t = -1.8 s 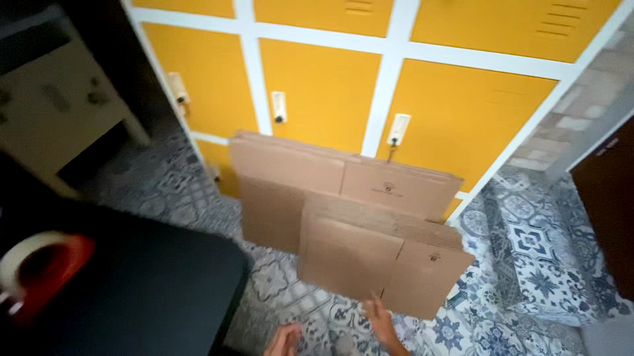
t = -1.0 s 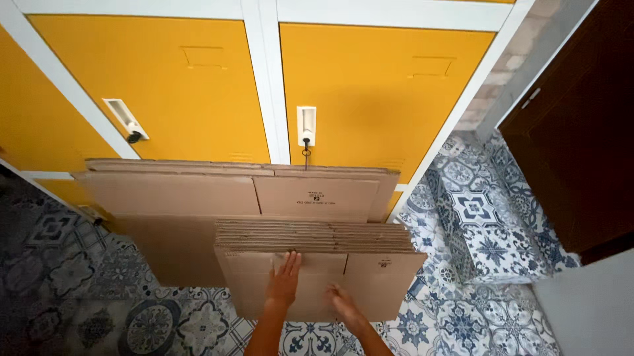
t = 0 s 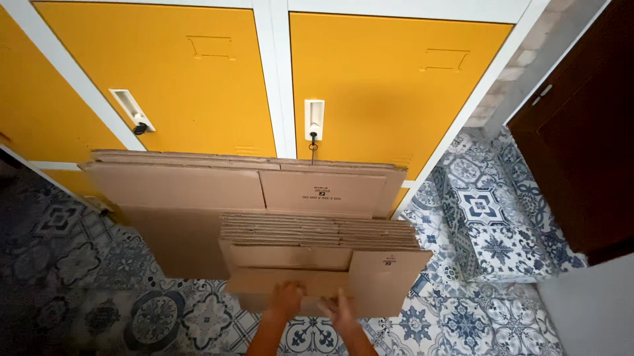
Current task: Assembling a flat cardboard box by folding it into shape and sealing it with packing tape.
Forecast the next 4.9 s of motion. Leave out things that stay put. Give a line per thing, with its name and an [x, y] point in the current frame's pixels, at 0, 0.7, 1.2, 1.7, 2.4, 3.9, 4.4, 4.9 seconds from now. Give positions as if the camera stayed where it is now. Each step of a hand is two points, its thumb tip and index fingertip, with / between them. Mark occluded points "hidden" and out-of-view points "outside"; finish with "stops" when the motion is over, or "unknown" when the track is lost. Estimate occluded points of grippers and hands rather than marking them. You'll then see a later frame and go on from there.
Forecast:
brown cardboard box: [327, 283] [318, 315] [322, 314] [304, 354] outside hidden hidden hidden
left hand: [292, 299]/[302, 291] [280, 302]/[284, 298] [270, 307]/[274, 304] [245, 332]/[244, 335] outside unknown
right hand: [345, 299]/[333, 296] [328, 328]/[341, 327] [339, 328]/[337, 323] [325, 331]/[328, 314] [355, 275]/[360, 241] unknown

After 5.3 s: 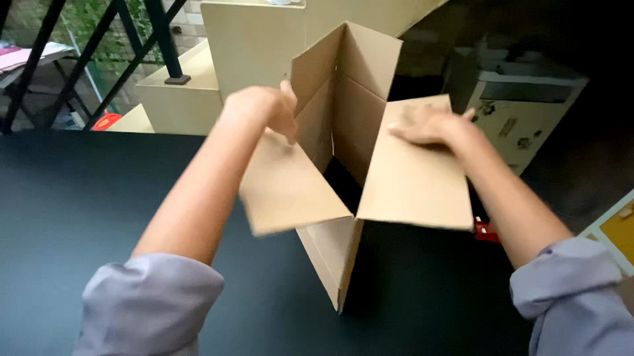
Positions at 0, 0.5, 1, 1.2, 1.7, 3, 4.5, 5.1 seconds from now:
brown cardboard box: [345, 168] [344, 173] [345, 171] [343, 172] [344, 197] [349, 205] [347, 202] [353, 198]
left hand: [292, 139]/[280, 87] [312, 114]/[289, 111] [281, 137]/[266, 136] [270, 154]/[257, 154] [291, 190]/[280, 189] [285, 205]/[272, 178] [277, 228]/[285, 204] [306, 195]/[300, 209]
right hand: [396, 131]/[408, 109] [357, 154]/[364, 105] [411, 140]/[396, 117] [420, 136]/[400, 112] [391, 174]/[394, 140] [405, 180]/[399, 157] [426, 232]/[423, 239] [415, 206]/[417, 179]

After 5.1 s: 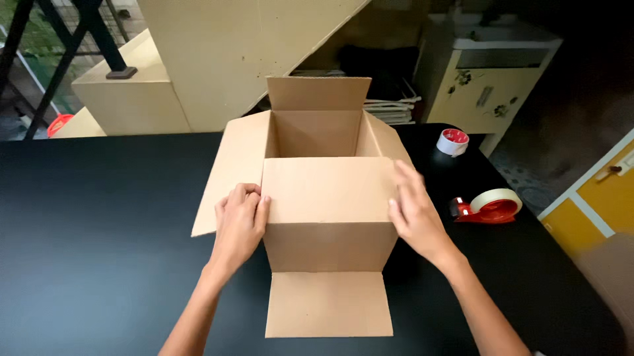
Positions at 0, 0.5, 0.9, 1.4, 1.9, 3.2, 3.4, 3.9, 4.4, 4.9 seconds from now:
left hand: [270, 199]/[267, 214] [274, 202]/[258, 176] [355, 221]/[336, 195] [362, 220]/[331, 209] [361, 220]/[332, 211] [239, 126]/[262, 124] [302, 142]/[299, 135] [300, 153]/[294, 143] stops
right hand: [389, 200]/[390, 170] [341, 229]/[348, 181] [357, 191]/[351, 173] [348, 133]/[349, 95] [353, 119]/[349, 94] [348, 154]/[342, 142] [348, 154]/[342, 142] [392, 154]/[392, 144] [375, 137]/[362, 131] [339, 134]/[336, 126]

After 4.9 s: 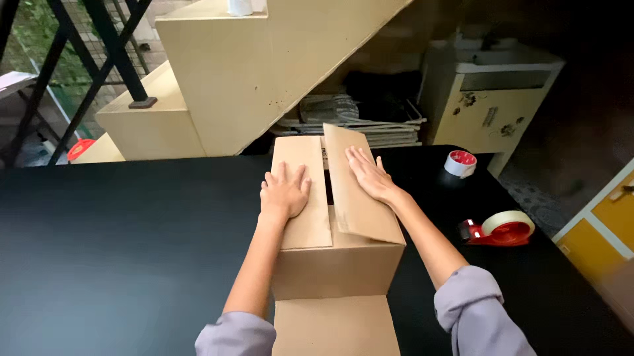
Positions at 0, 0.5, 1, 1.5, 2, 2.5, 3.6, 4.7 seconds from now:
brown cardboard box: [335, 220] [328, 218] [319, 223] [300, 227] [303, 225] [319, 222] [333, 224] [340, 227]
red tape dispenser with clear tape: [500, 229] [500, 229] [500, 229] [500, 229] [500, 229] [500, 229] [500, 229] [487, 191]
left hand: [309, 179]/[302, 169] [334, 195]/[313, 181] [392, 236]/[353, 199] [314, 229]/[304, 225] [296, 227]/[287, 226] [270, 204]/[264, 193] [324, 210]/[321, 190] [336, 216]/[329, 195]
right hand: [347, 158]/[343, 149] [344, 172]/[337, 160] [353, 177]/[344, 169] [340, 186]/[346, 187] [342, 168]/[338, 161] [366, 184]/[367, 176] [391, 194]/[383, 185] [512, 186]/[506, 173]

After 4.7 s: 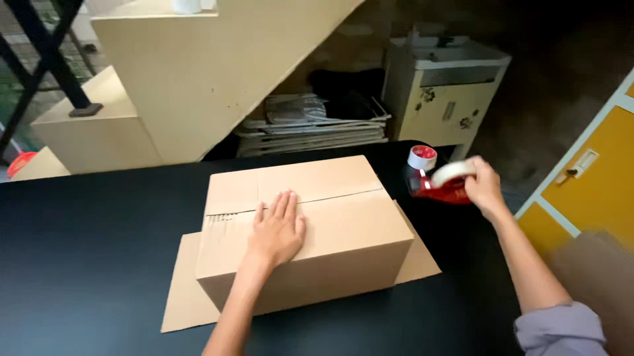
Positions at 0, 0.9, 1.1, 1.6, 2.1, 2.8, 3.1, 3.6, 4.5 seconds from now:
red tape dispenser with clear tape: [446, 183] [328, 172] [327, 172] [289, 162] [246, 182] [236, 198] stops
left hand: [301, 218]/[294, 197] [287, 182]/[286, 195] [288, 183]/[287, 192] [248, 182]/[252, 189] [203, 195]/[206, 203] [199, 211]/[202, 222] [202, 210]/[206, 221] [211, 214]/[214, 224] [247, 243]/[187, 185]
right hand: [468, 176]/[461, 165] [335, 169]/[356, 155] [339, 167]/[351, 156] [299, 145]/[310, 117] [265, 179]/[257, 144] [259, 196]/[243, 162] [259, 196]/[242, 162] [259, 200]/[246, 164] [255, 195]/[248, 171]

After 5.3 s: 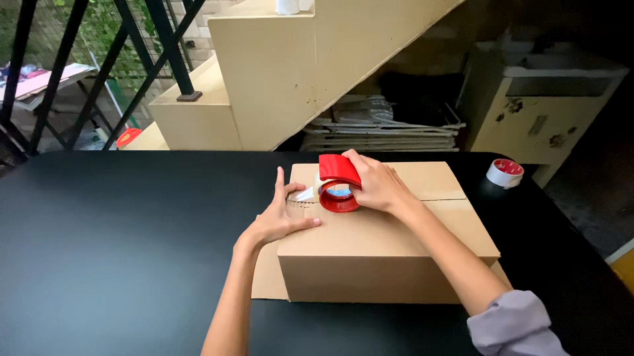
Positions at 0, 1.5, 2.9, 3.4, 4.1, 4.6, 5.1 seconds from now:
red tape dispenser with clear tape: [339, 184] [338, 174] [345, 177] [379, 177] [389, 173] [472, 180] [503, 192]
left hand: [323, 230]/[277, 170] [328, 202]/[312, 167] [349, 219]/[289, 162] [348, 219]/[291, 162] [349, 215]/[296, 163] stops
right hand: [352, 189]/[343, 161] [336, 208]/[345, 152] [357, 184]/[360, 163] [385, 186]/[392, 171] [403, 170]/[407, 164] [483, 176]/[484, 161] [508, 198]/[508, 173]

